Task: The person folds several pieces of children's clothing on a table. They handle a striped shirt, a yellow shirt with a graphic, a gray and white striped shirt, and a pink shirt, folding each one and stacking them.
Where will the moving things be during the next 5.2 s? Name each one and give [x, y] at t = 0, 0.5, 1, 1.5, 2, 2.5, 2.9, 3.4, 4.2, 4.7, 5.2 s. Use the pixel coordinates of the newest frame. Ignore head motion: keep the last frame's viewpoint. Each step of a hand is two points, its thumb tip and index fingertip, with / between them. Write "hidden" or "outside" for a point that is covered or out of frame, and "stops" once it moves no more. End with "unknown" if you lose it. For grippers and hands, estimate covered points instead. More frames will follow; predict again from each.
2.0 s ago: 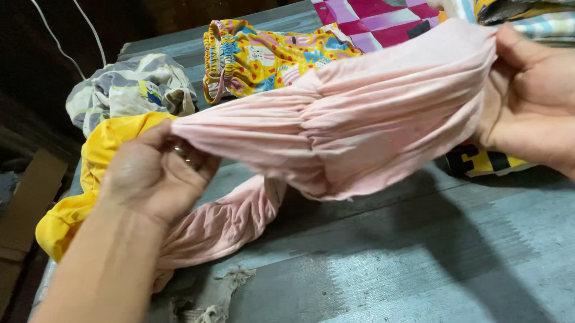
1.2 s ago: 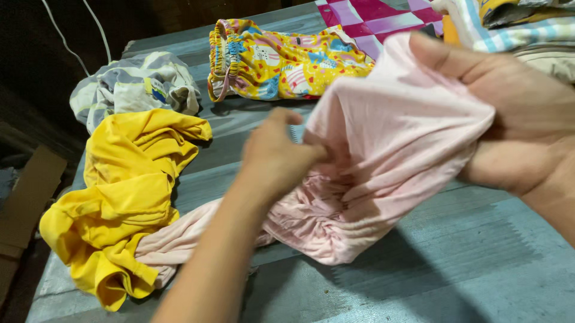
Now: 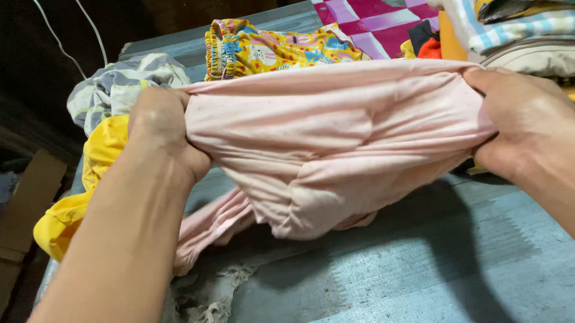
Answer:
pale pink shirt: [328, 144] [361, 168] [371, 136] [353, 161] [371, 92] [383, 140] [368, 169] [314, 172] [345, 126] [312, 194] [321, 191]
left hand: [204, 85]/[236, 82] [304, 116]/[296, 124] [299, 111]/[279, 112] [288, 127]/[286, 114] [295, 8]/[317, 17] [277, 150]/[269, 144] [235, 50]/[294, 49] [311, 87]/[323, 106] [119, 91]/[149, 86] [274, 181]/[259, 148] [309, 151]/[291, 172]
right hand: [464, 73]/[437, 76] [411, 75]/[387, 90] [460, 58]/[422, 56] [413, 100]/[390, 99] [391, 96]/[363, 65] [435, 36]/[390, 58] [424, 96]/[426, 91] [325, 137]/[295, 157] [483, 6]/[391, 64] [505, 5]/[341, 83] [539, 0]/[371, 48]

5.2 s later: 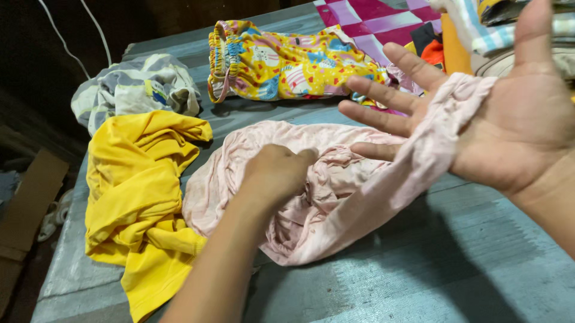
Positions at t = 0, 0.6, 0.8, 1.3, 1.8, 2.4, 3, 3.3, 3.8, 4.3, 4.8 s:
pale pink shirt: [328, 188] [341, 158] [323, 135] [335, 172] [332, 180] [323, 182] [280, 173] [315, 179] [298, 136] [268, 150] [306, 118]
left hand: [317, 148]/[297, 170] [191, 88]/[213, 68] [185, 78]/[165, 32] [291, 148]/[308, 174] [280, 177]/[271, 168] [222, 115]/[226, 118] [171, 91]/[163, 90] [319, 148]/[306, 123] [239, 51]/[256, 50] [64, 150]/[64, 145] [77, 124]/[76, 116]
right hand: outside/[383, 46] [488, 62]/[442, 56] [451, 79]/[433, 50] [442, 97]/[429, 68] [466, 123]/[428, 101] [414, 183]/[391, 174] [371, 135]/[347, 158] [319, 131]/[310, 119] [368, 108]/[368, 89] [446, 83]/[443, 63] [400, 45]/[391, 47]

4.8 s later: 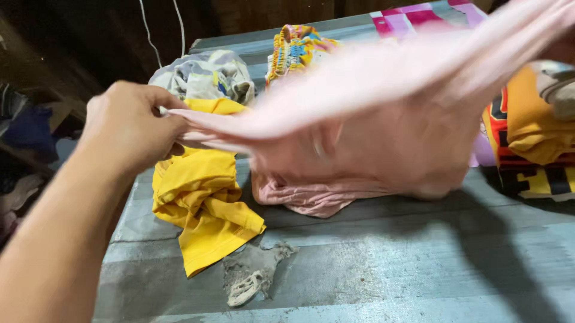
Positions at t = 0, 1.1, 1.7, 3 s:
pale pink shirt: [368, 130] [359, 167] [366, 123] outside
left hand: [170, 112]/[169, 105] [246, 136]/[278, 136] [170, 51]/[197, 49] outside
right hand: [476, 66]/[465, 67] [481, 107]/[448, 118] outside outside

